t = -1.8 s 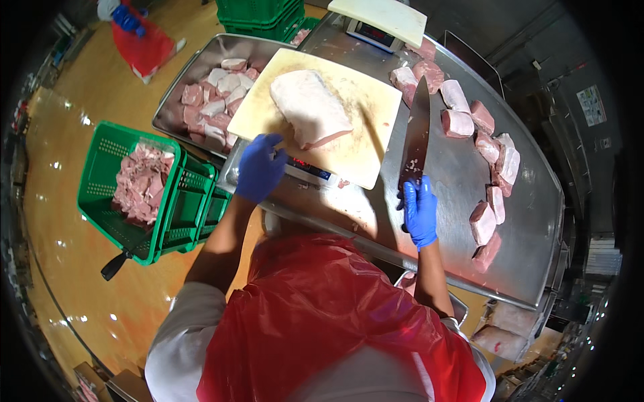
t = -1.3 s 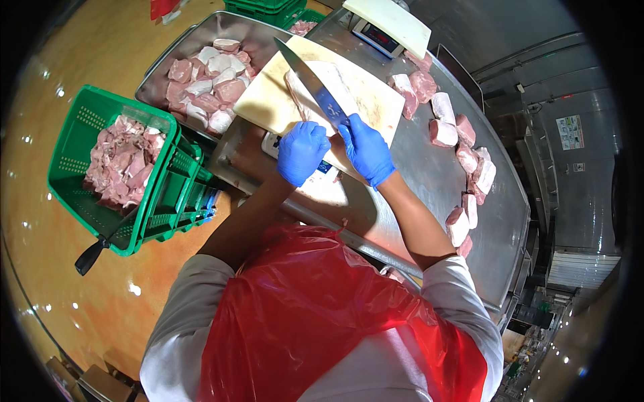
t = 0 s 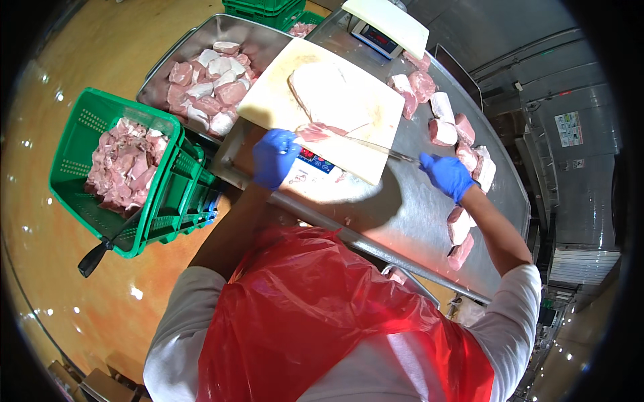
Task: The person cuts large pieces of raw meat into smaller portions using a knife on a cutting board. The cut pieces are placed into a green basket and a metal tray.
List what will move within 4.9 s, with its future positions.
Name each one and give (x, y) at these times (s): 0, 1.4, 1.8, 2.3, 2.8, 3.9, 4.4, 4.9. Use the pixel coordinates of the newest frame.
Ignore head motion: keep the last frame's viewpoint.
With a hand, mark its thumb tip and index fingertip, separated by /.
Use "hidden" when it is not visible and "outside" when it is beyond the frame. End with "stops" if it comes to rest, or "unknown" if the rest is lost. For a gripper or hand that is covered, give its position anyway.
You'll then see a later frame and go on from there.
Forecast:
large black-handled knife: (382, 150) (324, 126) (418, 178) (459, 163) (349, 104) (316, 90) (346, 155) (402, 150)
thick pork slice: hidden hidden hidden hidden hidden (301, 123) (271, 125) hidden
left hand: (297, 141)/(293, 143) (294, 134)/(291, 126) (159, 131)/(146, 121) (326, 110)/(343, 93) (315, 142)/(312, 125) (305, 129)/(286, 107) (268, 124)/(252, 110) (269, 103)/(261, 77)
right hand: (423, 170)/(421, 161) (340, 145)/(341, 137) (416, 199)/(413, 191) (436, 173)/(449, 157) (358, 139)/(366, 132) (327, 126)/(335, 119) (374, 181)/(372, 168) (392, 176)/(394, 179)

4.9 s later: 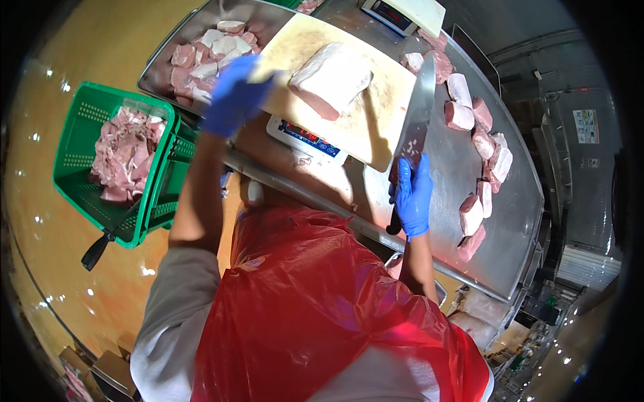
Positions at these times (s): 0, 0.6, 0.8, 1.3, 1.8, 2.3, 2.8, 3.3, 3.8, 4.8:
large black-handled knife: (415, 136) (367, 125) (327, 82) (376, 151) (313, 97) (427, 146) (419, 141) (308, 75) (358, 154) (409, 150)
left hand: (268, 84)/(259, 57) (313, 106)/(311, 85) (316, 106)/(314, 100) (296, 121)/(292, 121) (307, 123)/(306, 123) (176, 111)/(164, 104) (349, 106)/(359, 89) (297, 109)/(293, 103) (275, 121)/(269, 119) (207, 101)/(192, 88)
right hand: (402, 164)/(405, 167) (375, 163)/(381, 160) (346, 120)/(354, 116) (410, 177)/(409, 167) (355, 132)/(348, 117) (417, 176)/(421, 171) (410, 173)/(413, 172) (325, 122)/(334, 112) (397, 189)/(392, 175) (402, 188)/(405, 184)

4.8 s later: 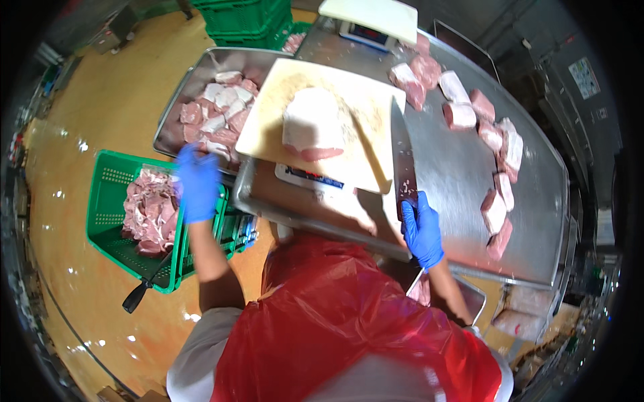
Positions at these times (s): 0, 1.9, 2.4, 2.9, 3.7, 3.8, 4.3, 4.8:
large black-handled knife: (404, 166) (307, 106) (399, 183) (328, 84) (361, 155) (332, 122) (349, 172) (410, 171)
large pork loin with white fat cap: (313, 123) (313, 123) (313, 123) (313, 123) (340, 119) (344, 122) (336, 125) (336, 125)
left hand: (212, 161)/(197, 151) (320, 149)/(310, 147) (255, 169)/(247, 173) (229, 155)/(231, 146) (308, 120)/(301, 117) (313, 139)/(309, 138) (284, 142)/(280, 144) (196, 141)/(183, 129)
right hand: (405, 205)/(408, 200) (334, 144)/(339, 135) (427, 215)/(428, 205) (326, 125)/(333, 120) (368, 204)/(374, 200) (342, 163)/(349, 159) (374, 209)/(376, 199) (399, 206)/(405, 205)

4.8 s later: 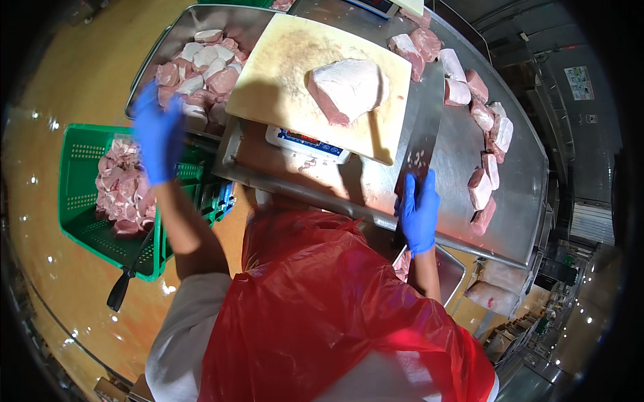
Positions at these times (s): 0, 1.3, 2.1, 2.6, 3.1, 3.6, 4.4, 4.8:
large black-handled knife: (420, 146) (315, 59) (298, 77) (388, 160) (439, 120) (379, 128) (384, 172) (341, 95)
large pork loin with white fat cap: (347, 89) (333, 77) (331, 82) (331, 82) (331, 82) (338, 83) (343, 85) (343, 85)
left hand: (181, 101)/(165, 88) (305, 114)/(304, 111) (303, 113)/(296, 110) (203, 136)/(196, 137) (313, 87)/(288, 55) (316, 133)/(327, 108) (275, 118)/(271, 106) (313, 103)/(294, 93)
right hand: (406, 180)/(412, 179) (327, 107)/(336, 101) (330, 123)/(329, 111) (426, 189)/(425, 179) (419, 156)/(417, 154) (380, 166)/(386, 163) (406, 199)/(409, 192) (358, 141)/(367, 136)

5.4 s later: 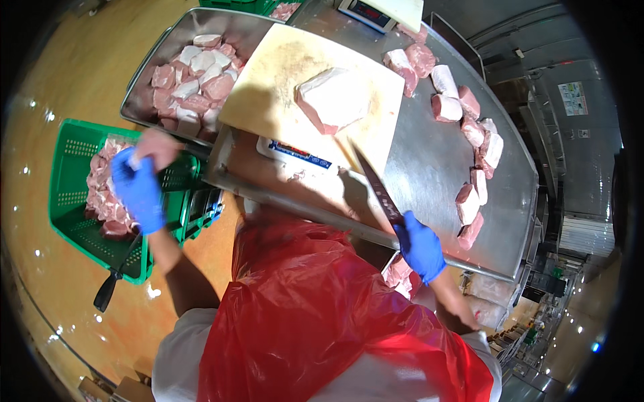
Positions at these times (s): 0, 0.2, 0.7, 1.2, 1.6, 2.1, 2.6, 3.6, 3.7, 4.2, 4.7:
large black-handled knife: (379, 191) (413, 173) (420, 146) (448, 224) (435, 237) (422, 266) (449, 219) (359, 72) (334, 71) (300, 74) (407, 156)
tapered pink pork chunk: (401, 70) (401, 70) (401, 70) (401, 70) (401, 70) (389, 70) (425, 108) (320, 111) (319, 111) (330, 93) (344, 110)
left hand: (150, 155)/(139, 149) (120, 161)/(100, 153) (350, 115)/(346, 66) (258, 41)/(260, 19) (419, 96)/(417, 86) (399, 83)/(390, 72) (421, 98)/(420, 93) (277, 112)/(274, 100) (296, 110)/(292, 98) (299, 120)/(294, 118) (285, 131)/(283, 119)
right hand: (399, 226)/(403, 218) (403, 207)/(407, 202) (405, 183)/(405, 184) (434, 239)/(435, 239) (418, 257)/(420, 257) (409, 279)/(409, 280) (436, 238)/(436, 239) (362, 118)/(369, 107) (345, 111)/(351, 101) (320, 115)/(325, 108) (422, 191)/(425, 184)

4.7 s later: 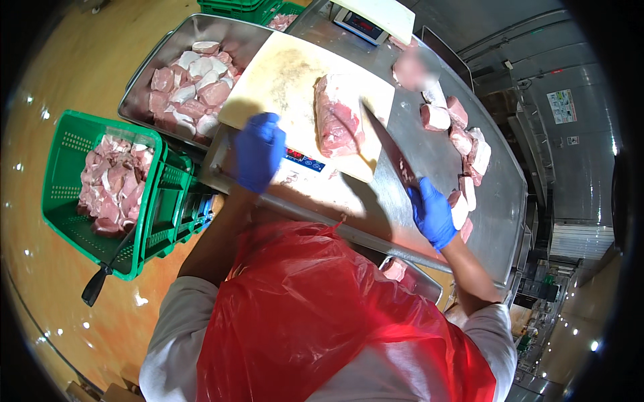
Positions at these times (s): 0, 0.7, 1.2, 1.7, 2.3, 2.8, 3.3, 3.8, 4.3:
large black-handled knife: (396, 159) (292, 94) (351, 161) (396, 142) (377, 150) (276, 97) (363, 155) (243, 197) (422, 117)
tapered pink pork chunk: (338, 115) (310, 100) (325, 107) (325, 107) (312, 95) (315, 97) stops
thin pork strip: hidden (285, 120) (275, 131) hidden hidden hidden hidden hidden hidden
left hand: (282, 132)/(281, 121) (272, 132)/(269, 122) (247, 125)/(240, 120) (188, 134)/(177, 113) (290, 128)/(292, 96) (248, 159)/(252, 149) (286, 156)/(289, 133) (94, 145)/(85, 119) (330, 103)/(335, 76)
right hand: (411, 192)/(414, 185) (311, 134)/(319, 127) (384, 186)/(381, 176) (384, 176)/(386, 175) (376, 182)/(380, 180) (313, 129)/(314, 120) (386, 191)/(389, 183) (305, 218)/(306, 206) (412, 159)/(413, 157)

